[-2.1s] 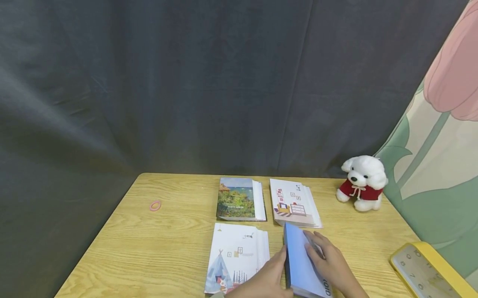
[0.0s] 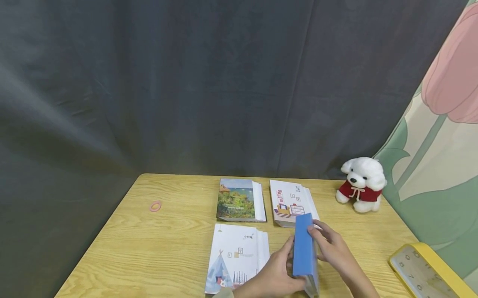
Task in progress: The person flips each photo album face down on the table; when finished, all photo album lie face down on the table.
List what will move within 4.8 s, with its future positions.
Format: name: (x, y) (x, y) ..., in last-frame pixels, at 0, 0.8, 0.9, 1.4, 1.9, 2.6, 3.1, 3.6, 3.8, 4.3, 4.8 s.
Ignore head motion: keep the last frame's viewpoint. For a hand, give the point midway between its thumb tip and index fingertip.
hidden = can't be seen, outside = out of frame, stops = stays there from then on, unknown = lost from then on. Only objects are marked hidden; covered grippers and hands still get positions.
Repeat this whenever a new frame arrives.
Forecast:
blue Polaroid photo album: (305, 254) (315, 253) (316, 254) (319, 257) (319, 261) stops
left hand: (308, 253) (312, 265) (311, 265) (313, 268) (311, 273) (309, 267) (252, 224) (230, 237) (229, 238) (228, 243) (232, 242)
right hand: (316, 222) (331, 226) (332, 227) (336, 230) (335, 242) (335, 249) (297, 224) (263, 232) (259, 237) stops

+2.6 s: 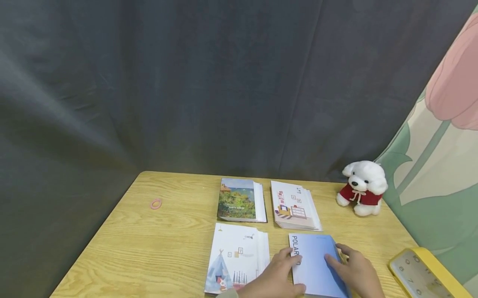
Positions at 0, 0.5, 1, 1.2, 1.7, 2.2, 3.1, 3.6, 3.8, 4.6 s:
white photo album with tent drawing: (238, 259) (238, 259) (238, 259) (239, 260) (239, 261) (240, 259) (241, 255) (242, 252) (243, 252) (251, 249)
left hand: (309, 268) (253, 224) (230, 237) (230, 238) (228, 243) (232, 242) (235, 233) (240, 227) (241, 227) (252, 227)
right hand: (335, 251) (298, 226) (264, 232) (259, 237) (257, 239) (257, 238) (258, 232) (259, 231) (260, 230) (264, 218)

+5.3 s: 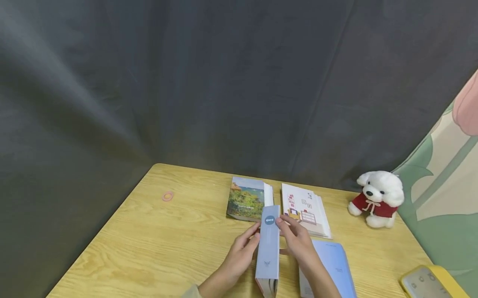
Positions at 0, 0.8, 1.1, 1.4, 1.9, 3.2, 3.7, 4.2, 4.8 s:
white photo album with tent drawing: (269, 249) (274, 253) (270, 256) (262, 259) (258, 262) stops
left hand: (265, 226) (266, 237) (265, 242) (260, 252) (251, 263) (285, 196) (299, 211) (302, 213) (301, 203)
right hand: (284, 216) (291, 221) (293, 224) (290, 232) (280, 245) (314, 202) (318, 199) (314, 201) (313, 196)

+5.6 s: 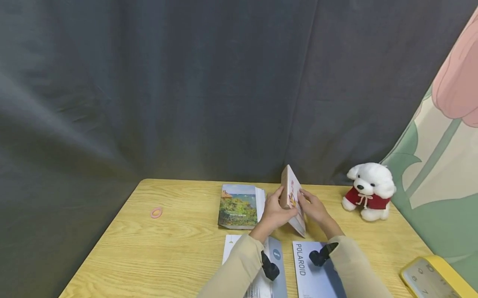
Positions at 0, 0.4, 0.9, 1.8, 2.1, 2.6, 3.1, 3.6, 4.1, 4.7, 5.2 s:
white photo album with pink spine: (294, 201) (295, 199) (297, 198) (305, 199) (307, 199) (307, 201) (307, 206) (306, 210) stops
left hand: (296, 196) (303, 194) (306, 198) (312, 206) (309, 213) (305, 217) (301, 216) (297, 216) (254, 193) (232, 204) (233, 204)
right hand: (305, 191) (305, 190) (309, 185) (316, 179) (318, 180) (323, 183) (322, 195) (319, 205) (298, 186) (267, 190) (261, 199)

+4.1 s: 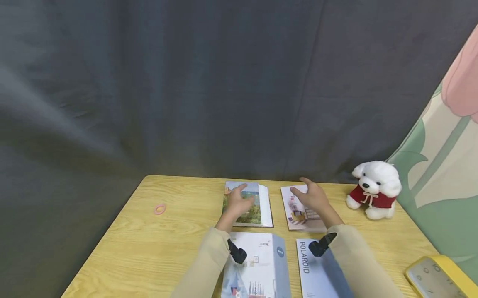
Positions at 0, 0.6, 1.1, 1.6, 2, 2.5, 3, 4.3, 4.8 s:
green landscape painting photo album: (248, 204) (248, 204) (248, 203) (249, 201) (249, 199) (249, 195) (252, 192) (261, 190) (264, 192)
left hand: (257, 191) (235, 202) (236, 202) (240, 200) (243, 199) (247, 191) (252, 188) (268, 197) (269, 201)
right hand: (302, 185) (271, 188) (264, 196) (265, 195) (263, 194) (262, 188) (261, 183) (274, 168) (278, 172)

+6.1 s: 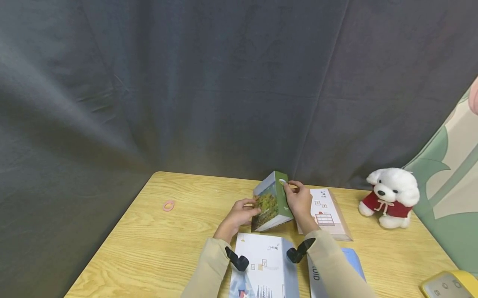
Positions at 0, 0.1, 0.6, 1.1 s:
left hand: (265, 206) (264, 207) (257, 208) (255, 209)
right hand: (291, 183) (291, 184) (285, 192) (282, 199)

